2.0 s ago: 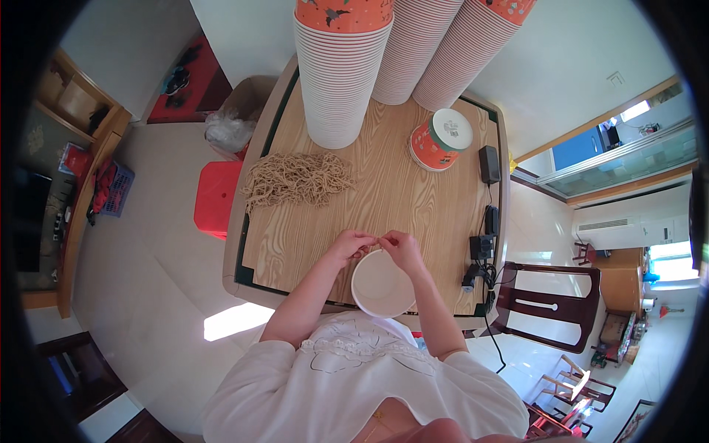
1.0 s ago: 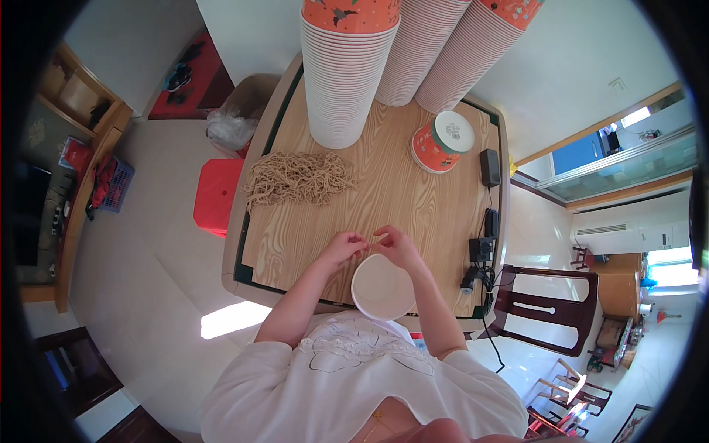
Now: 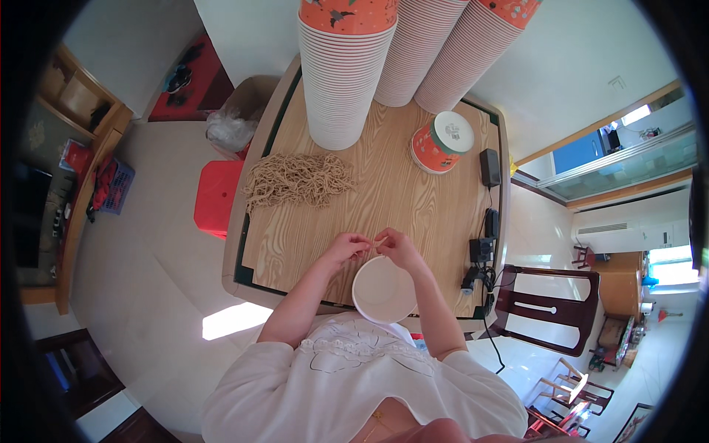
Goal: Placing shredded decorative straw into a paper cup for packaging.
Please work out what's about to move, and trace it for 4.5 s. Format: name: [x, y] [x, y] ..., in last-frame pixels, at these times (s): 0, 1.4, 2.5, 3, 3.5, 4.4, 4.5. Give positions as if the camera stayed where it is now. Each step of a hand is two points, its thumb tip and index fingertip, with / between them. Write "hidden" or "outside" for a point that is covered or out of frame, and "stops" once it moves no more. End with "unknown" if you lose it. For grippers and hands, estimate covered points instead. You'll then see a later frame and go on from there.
right hand: [378, 246]/[378, 241] [385, 243]/[387, 245] [383, 251]/[386, 254] [383, 246]/[382, 254] [383, 255]/[384, 258] [387, 262]/[383, 257] [390, 260]/[385, 254]

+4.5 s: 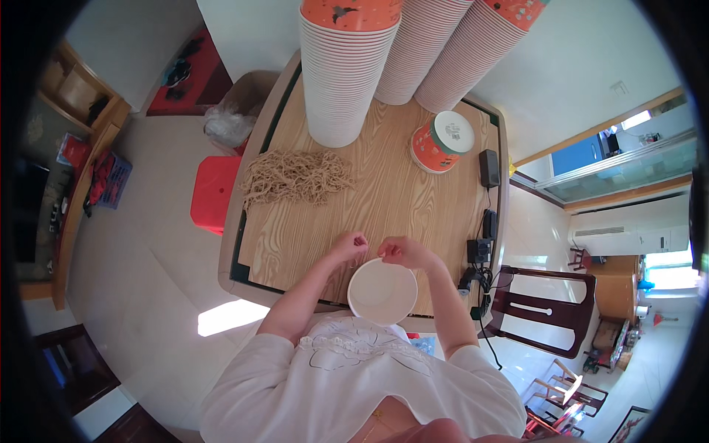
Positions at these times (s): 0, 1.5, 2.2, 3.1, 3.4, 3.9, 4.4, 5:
orange printed paper bucket with white interior: [382, 290] [369, 238] [355, 267] stops
thin tan twine strand: [373, 251] hidden hidden [356, 244] [360, 239] [366, 242] [372, 240] [360, 243]
left hand: [368, 248]/[366, 246] [378, 274]/[384, 272] [360, 218]/[365, 211] [358, 243]/[354, 244] [359, 240]/[357, 242] [366, 245]/[364, 246] [367, 243]/[368, 243] [361, 239]/[360, 241]
right hand: [388, 259]/[384, 253] [398, 236]/[385, 245] [373, 240]/[366, 231] [377, 233]/[371, 231] [378, 233]/[373, 229] [373, 245]/[373, 242] [378, 236]/[380, 245] [379, 229]/[375, 229]

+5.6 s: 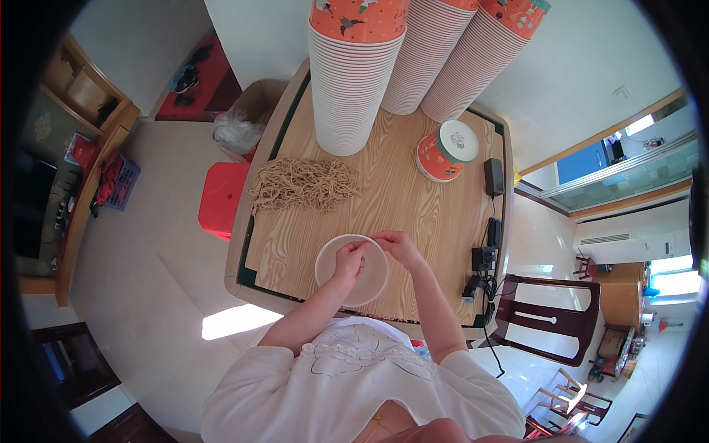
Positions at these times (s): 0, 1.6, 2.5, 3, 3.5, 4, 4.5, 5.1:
orange printed paper bucket with white interior: [352, 272] [346, 265] [359, 278] [378, 287] [375, 287] [378, 290] stops
thin tan twine strand: [369, 243] [371, 241] [375, 243] [376, 254] [368, 258] [369, 260] [375, 263] [377, 257]

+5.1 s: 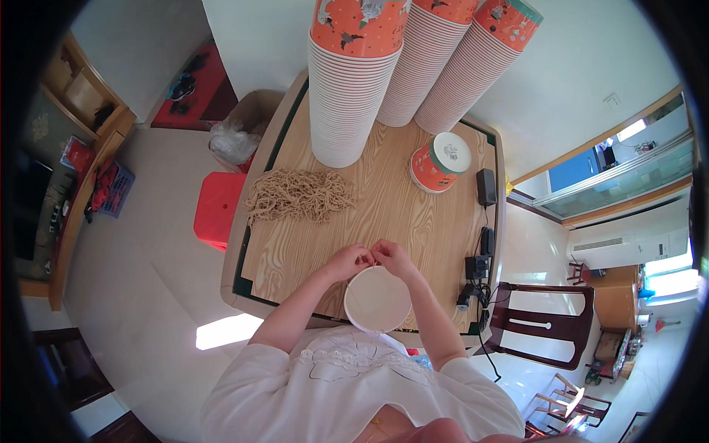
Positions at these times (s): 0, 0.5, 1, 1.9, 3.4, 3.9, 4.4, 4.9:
thin tan twine strand: [371, 267] [368, 266] [364, 264] [365, 265] [364, 278] stops
left hand: [369, 267]/[369, 263] [366, 255]/[367, 258] [362, 251]/[367, 255] [362, 254]/[364, 253] stops

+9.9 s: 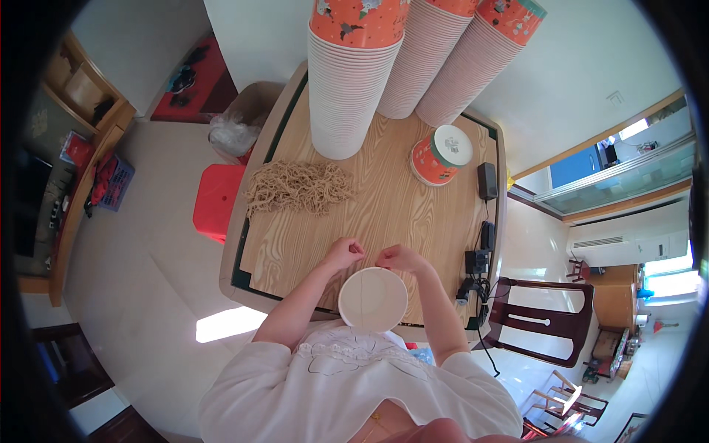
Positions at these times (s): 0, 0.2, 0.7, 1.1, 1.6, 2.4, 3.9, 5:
orange printed paper bucket with white interior: [373, 299] [379, 301] [386, 301] [369, 280] [397, 225] [461, 157] [372, 294] [382, 228]
left hand: [361, 255]/[360, 254] [352, 268]/[351, 265] [373, 281]/[372, 274] [388, 270]/[391, 267] [376, 231]/[371, 205] [386, 218]/[384, 210] [336, 258]/[336, 249] [342, 236]/[336, 216]
right hand: [378, 263]/[378, 267] [392, 267]/[392, 269] [396, 270]/[390, 263] [395, 264]/[388, 248] [417, 236]/[423, 202] [494, 166]/[501, 148] [390, 251]/[386, 254] [417, 229]/[418, 224]

